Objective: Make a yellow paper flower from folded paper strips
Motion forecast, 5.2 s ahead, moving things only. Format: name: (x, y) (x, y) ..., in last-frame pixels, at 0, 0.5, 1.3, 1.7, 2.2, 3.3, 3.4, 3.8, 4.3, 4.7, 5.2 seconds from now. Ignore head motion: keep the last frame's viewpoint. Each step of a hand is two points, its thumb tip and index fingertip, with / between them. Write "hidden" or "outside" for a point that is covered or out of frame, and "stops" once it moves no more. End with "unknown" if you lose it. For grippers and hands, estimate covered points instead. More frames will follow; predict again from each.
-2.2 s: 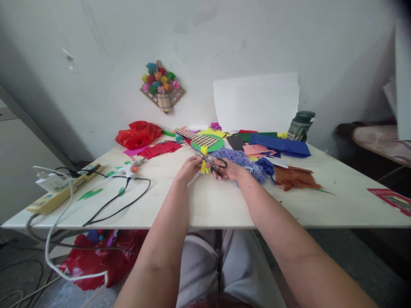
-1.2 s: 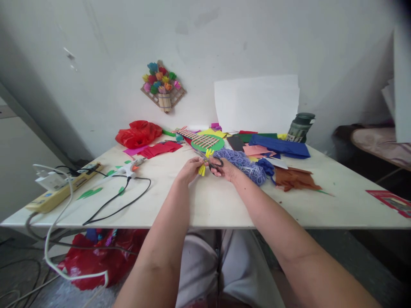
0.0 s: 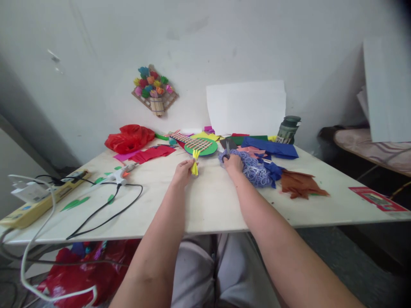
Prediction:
yellow folded paper flower: (195, 162) (197, 161) (209, 154) (200, 161) (219, 148) (208, 161) (219, 153) (206, 160) (200, 161) (199, 162) (197, 158)
black-handled scissors: (227, 153) (221, 159) stops
left hand: (195, 160)/(194, 163) (195, 159)/(195, 160) (195, 157)/(197, 160) (195, 156)/(194, 158) (197, 159)/(194, 162) (193, 168)/(189, 161) (191, 168)/(188, 161) (191, 166)/(189, 162) (199, 159)/(202, 162) stops
right hand: (225, 158)/(228, 159) (213, 155)/(212, 160) (210, 160)/(209, 158) (202, 164)/(198, 163) (218, 151)/(217, 151) (209, 163)/(207, 162) (216, 159)/(215, 160) (205, 163)/(205, 164) (200, 167)/(201, 167) (198, 165)/(199, 168) (200, 165)/(201, 164)

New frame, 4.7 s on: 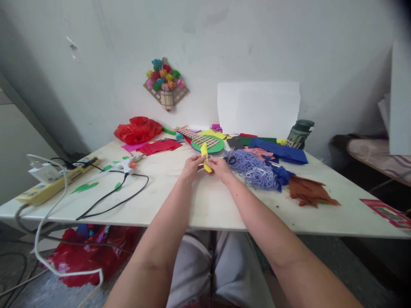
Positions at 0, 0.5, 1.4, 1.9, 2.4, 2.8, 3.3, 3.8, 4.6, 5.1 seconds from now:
right hand: (204, 161)/(205, 164) (206, 161)/(207, 161) (213, 159)/(212, 158) (214, 161)/(212, 155) (212, 162)/(212, 157) (210, 159)/(209, 159) stops

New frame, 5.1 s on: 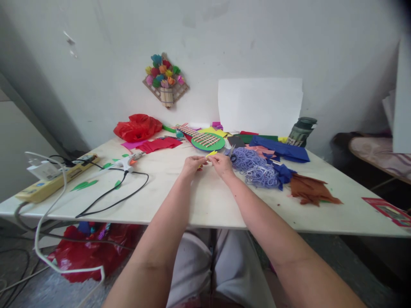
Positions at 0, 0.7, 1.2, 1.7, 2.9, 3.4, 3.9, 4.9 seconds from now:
right hand: (210, 157)/(207, 158) (213, 156)/(209, 157) (219, 152)/(217, 158) (215, 157)/(214, 154) (212, 160)/(212, 159) (213, 160)/(213, 159) (212, 160)/(211, 157) (210, 159)/(209, 160)

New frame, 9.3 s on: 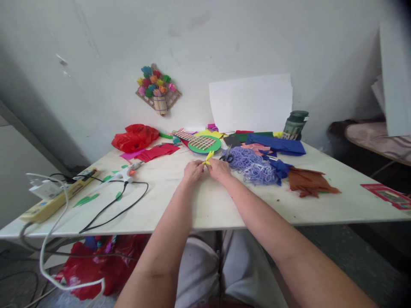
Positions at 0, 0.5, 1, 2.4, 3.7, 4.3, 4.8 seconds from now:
yellow folded paper flower: (207, 160) (206, 163) (206, 164) (206, 169) (202, 157) (199, 156) (202, 157)
left hand: (202, 165)/(206, 168) (202, 166)/(203, 167) (205, 168)/(204, 166) (206, 165)/(202, 174) (206, 157)/(207, 164) (199, 156)/(201, 163) (201, 159)/(203, 165)
right hand: (208, 165)/(208, 164) (208, 166)/(208, 167) (209, 167)/(208, 166) (207, 169)/(213, 174) (204, 166)/(204, 160) (212, 158)/(211, 154) (211, 162)/(207, 159)

